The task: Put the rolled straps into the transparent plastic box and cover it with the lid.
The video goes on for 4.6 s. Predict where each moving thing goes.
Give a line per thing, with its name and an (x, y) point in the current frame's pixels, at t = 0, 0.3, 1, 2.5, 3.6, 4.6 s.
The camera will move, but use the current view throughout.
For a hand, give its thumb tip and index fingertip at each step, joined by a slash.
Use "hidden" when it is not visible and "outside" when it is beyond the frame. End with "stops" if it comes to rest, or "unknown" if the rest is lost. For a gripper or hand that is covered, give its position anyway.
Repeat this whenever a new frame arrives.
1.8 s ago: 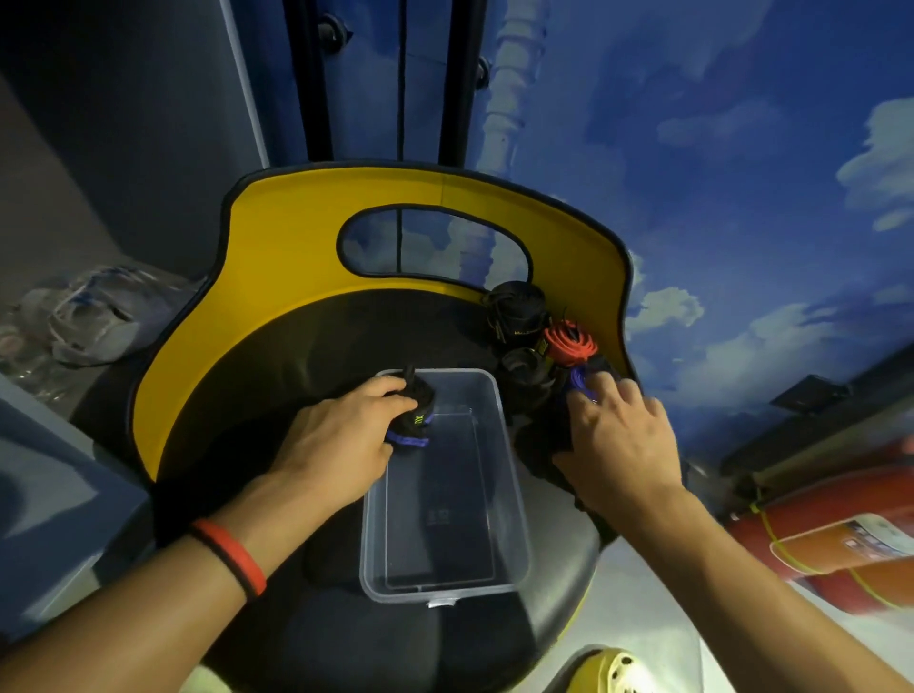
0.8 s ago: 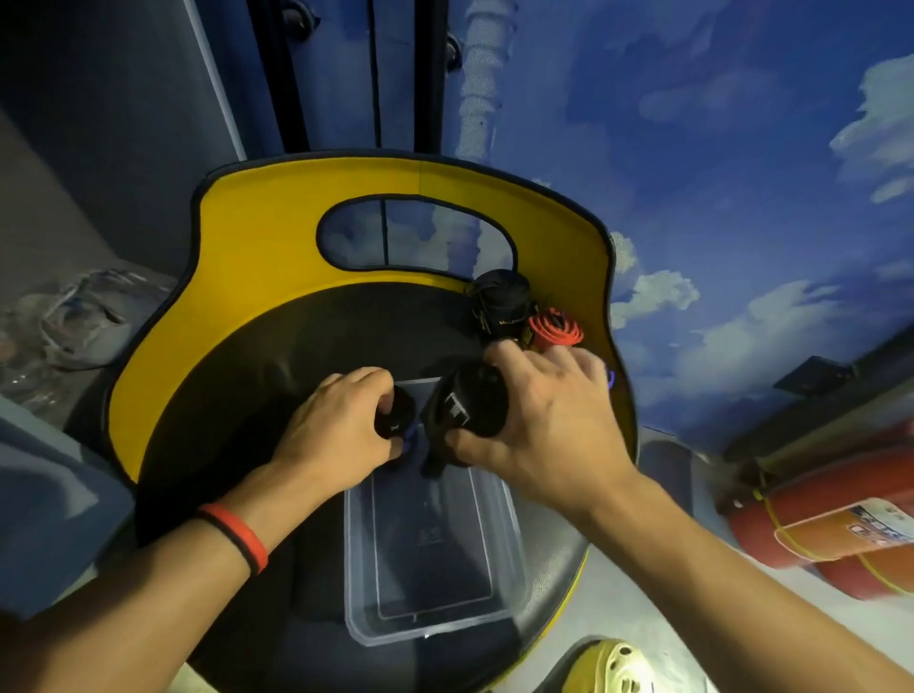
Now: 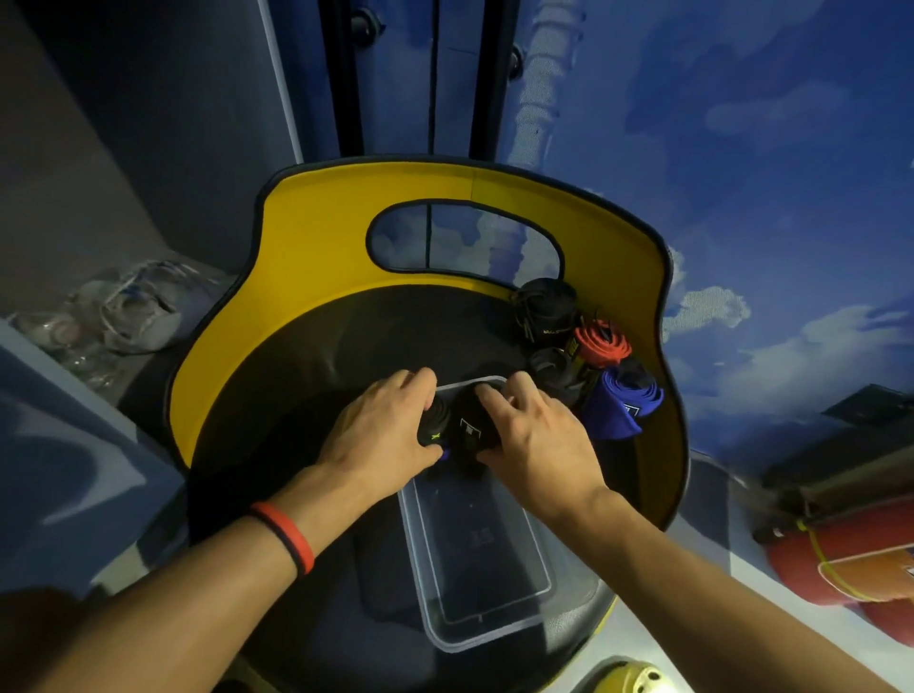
transparent plastic box: (478, 517) (507, 493) (499, 490) stops
small rolled black strap with blue edge: (433, 426) (424, 459) (423, 465) (418, 500) (424, 471) hidden
rolled black strap with white label: (474, 423) (451, 424) stops
rolled blue strap: (621, 400) (621, 400) hidden (464, 516) (471, 506) (471, 506)
plain rolled black strap: (554, 373) (554, 373) (554, 373) (554, 373) (546, 378) (505, 436)
left hand: (443, 448)/(426, 408) (455, 470)/(419, 410) (452, 463)/(451, 379) (443, 436)/(452, 388) (469, 499)/(450, 393) (471, 502)/(451, 392)
right hand: (484, 452)/(485, 397) (477, 451)/(463, 414) (592, 384)/(609, 368) (466, 524)/(465, 494) (554, 404)/(550, 349) (495, 465)/(499, 414)

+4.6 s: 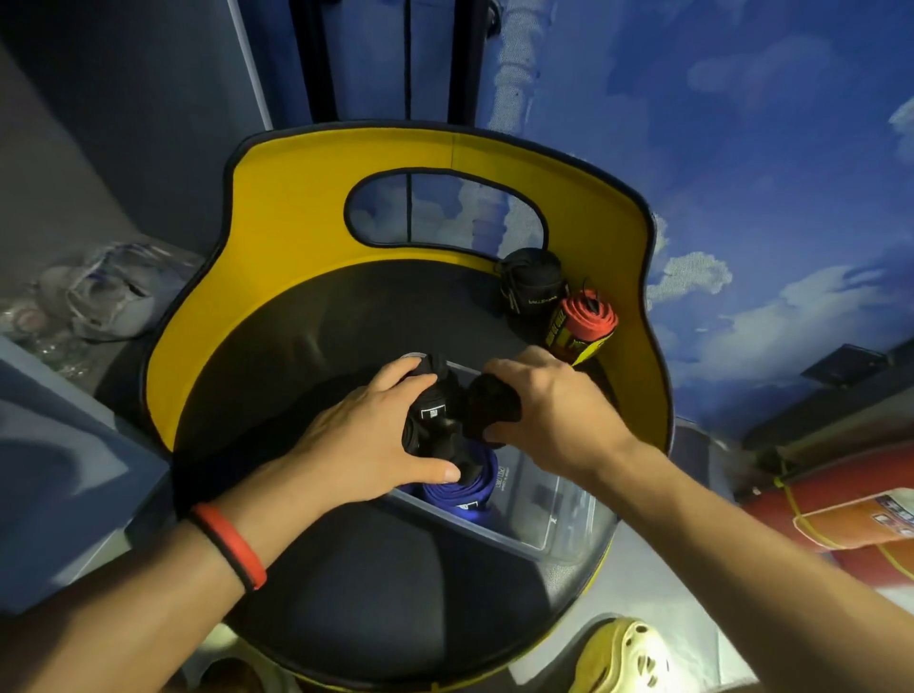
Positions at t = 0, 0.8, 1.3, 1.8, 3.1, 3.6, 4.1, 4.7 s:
rolled red strap: (583, 323) (583, 323) (580, 318) (573, 324) (515, 481) (516, 487) (523, 500) (528, 505)
left hand: (461, 470)/(437, 364) (468, 468)/(494, 389) (466, 464)/(490, 390) (466, 460)/(491, 388) (464, 466)/(488, 391) stops
right hand: (484, 434)/(486, 383) (542, 379)/(521, 356) (595, 363)/(590, 286) (561, 348)/(586, 280) (491, 501)/(509, 451) (479, 511)/(499, 455) (507, 510)/(494, 458) (540, 525)/(496, 484)

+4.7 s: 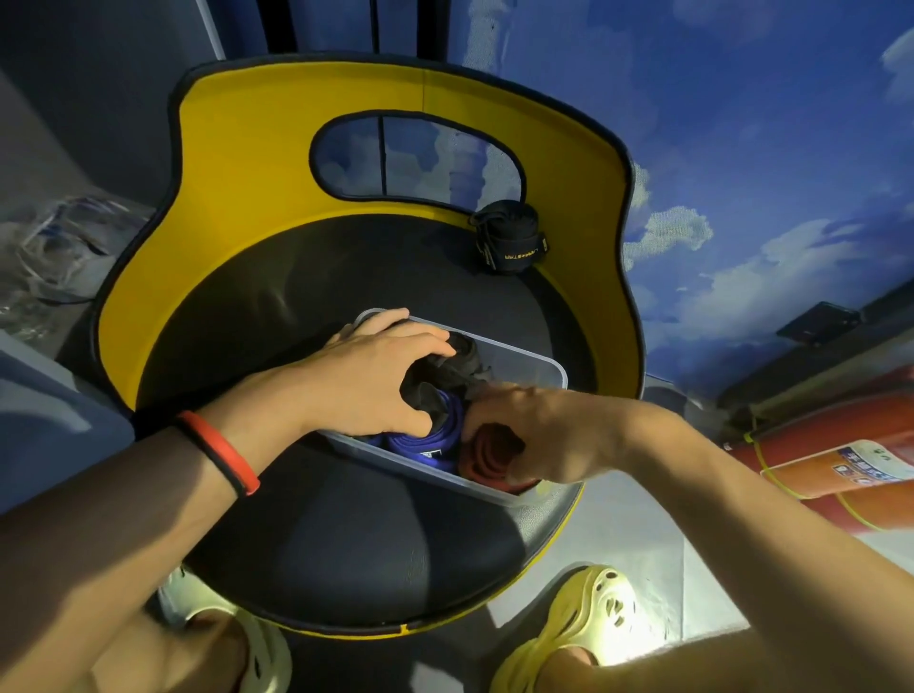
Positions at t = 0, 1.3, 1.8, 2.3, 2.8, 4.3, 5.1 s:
rolled black strap with yellow lettering: (508, 236) (508, 236) (502, 246) (523, 273) (515, 370) (509, 378) (509, 388)
left hand: (425, 421)/(458, 349) (493, 445)/(510, 403) (478, 444)/(501, 401) (491, 454)/(511, 403) (492, 452)/(508, 401) (499, 447)/(490, 407) (496, 457)/(489, 418)
right hand: (506, 474)/(464, 436) (512, 287)/(505, 229) (499, 281)/(512, 227) (508, 315)/(537, 237) (515, 430)/(529, 327) (498, 426)/(502, 326) (522, 438)/(493, 343)

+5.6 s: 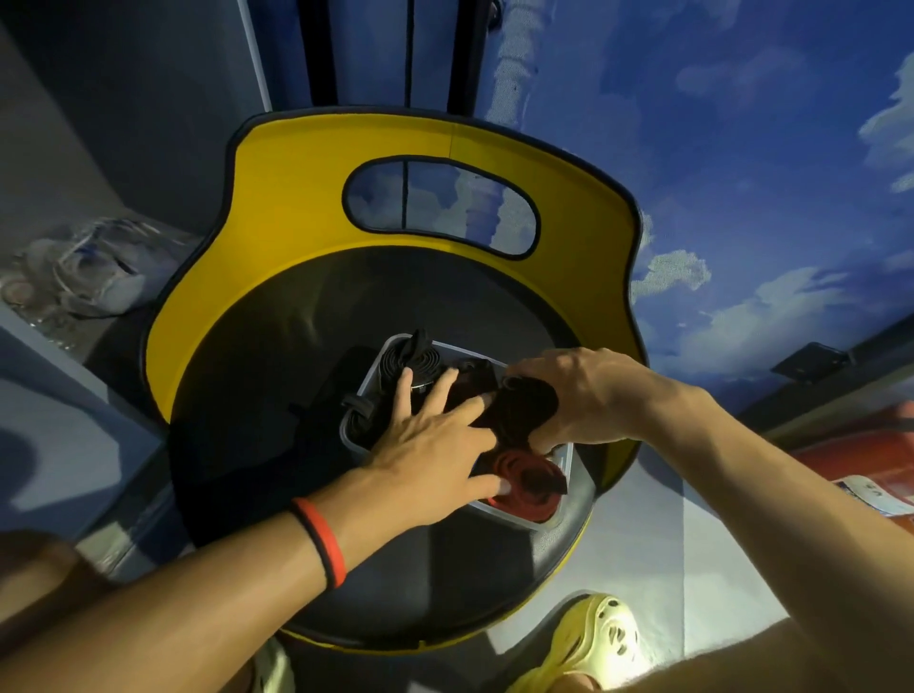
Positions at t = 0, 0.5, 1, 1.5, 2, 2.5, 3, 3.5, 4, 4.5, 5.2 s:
transparent plastic box: (457, 432) (457, 432) (457, 432) (457, 432) (457, 432) (457, 432) (438, 419) (430, 431) stops
clear lid with blue rim: hidden hidden hidden hidden hidden hidden hidden outside outside outside (409, 310)
left hand: (508, 476)/(488, 448) (512, 474)/(491, 436) (517, 475)/(491, 435) (508, 462)/(501, 429) (468, 412)/(490, 371) (467, 422)/(486, 382) (435, 423)/(430, 362) (399, 391)/(400, 331) outside unknown
right hand: (529, 446)/(501, 384) (523, 452)/(492, 384) (501, 381)/(523, 395) (495, 389)/(489, 330) (470, 403)/(509, 354) (471, 413)/(500, 354) (474, 428)/(486, 368) (414, 374)/(423, 318) outside unknown

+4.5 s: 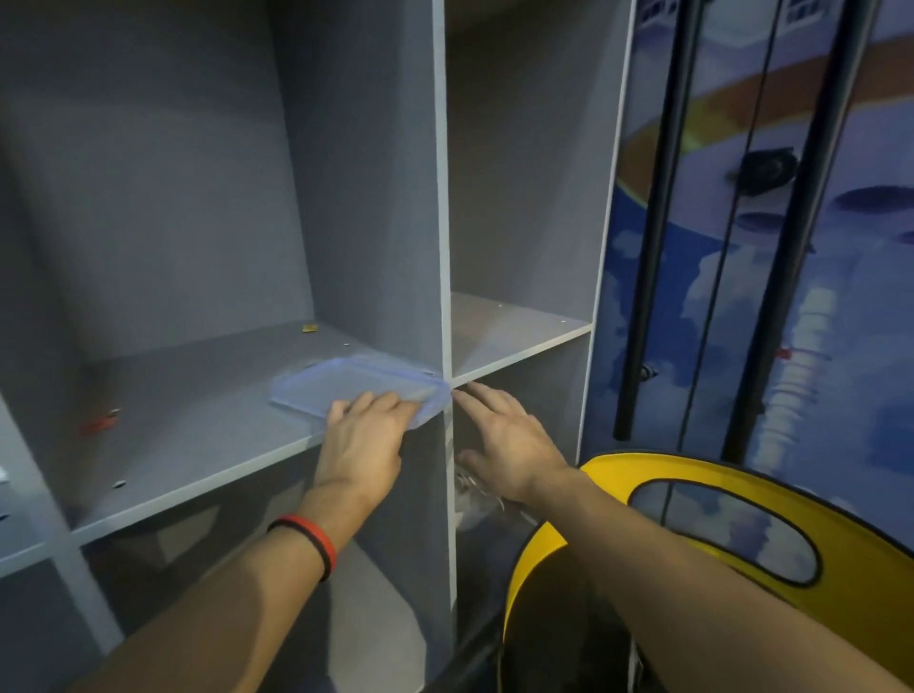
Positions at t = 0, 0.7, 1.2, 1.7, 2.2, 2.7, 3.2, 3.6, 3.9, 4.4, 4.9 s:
clear lid with blue rim: (357, 390) (705, 616) outside outside outside outside outside outside outside outside outside
left hand: (380, 441)/(417, 405) (659, 544)/(612, 518) (648, 632)/(647, 617) (646, 674)/(654, 647) (638, 674)/(659, 658) (648, 652)/(631, 630) outside/(672, 643) outside/(686, 656) outside/(692, 675) outside/(693, 666) outside/(692, 656)
right hand: (463, 451)/(456, 384) (837, 653)/(826, 646) (833, 692)/outside outside outside outside (766, 680)/(752, 644) (722, 664)/(749, 668) (722, 664)/(752, 670) (722, 657)/(752, 674) (735, 667)/(757, 648)

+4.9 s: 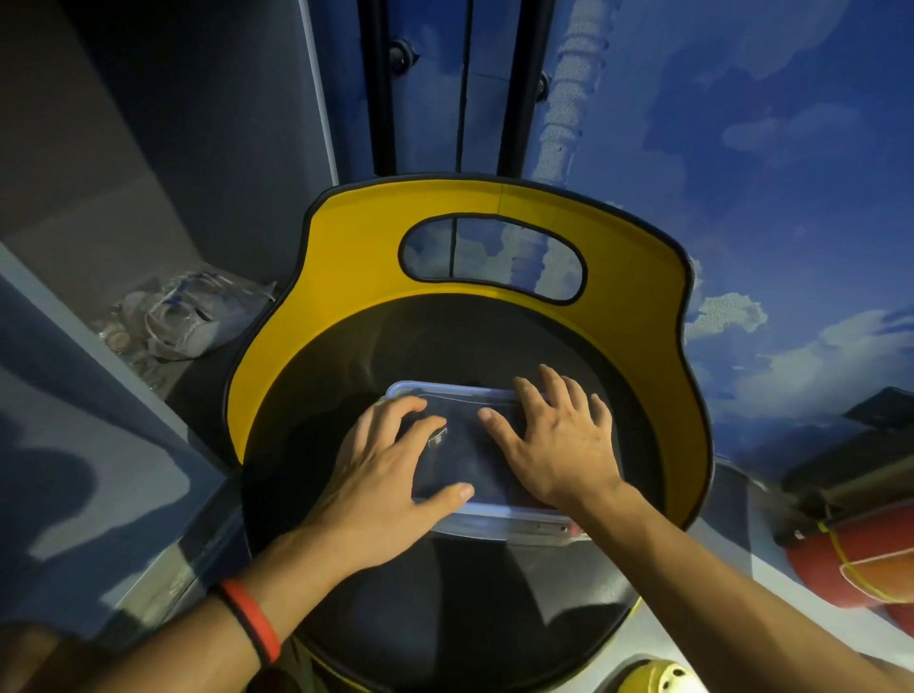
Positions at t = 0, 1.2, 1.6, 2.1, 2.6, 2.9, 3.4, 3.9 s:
left hand: (470, 483)/(444, 410) (458, 470)/(408, 390) (460, 470)/(409, 391) (461, 469)/(410, 391) (484, 532)/(420, 395) (472, 538)/(422, 402) (457, 458)/(408, 387) (452, 426)/(411, 359)
right hand: (487, 406)/(516, 376) (510, 378)/(515, 392) (474, 378)/(484, 392) (477, 376)/(489, 386) (519, 397)/(539, 404) (515, 391)/(533, 399) (513, 393)/(537, 389) (507, 397)/(537, 365)

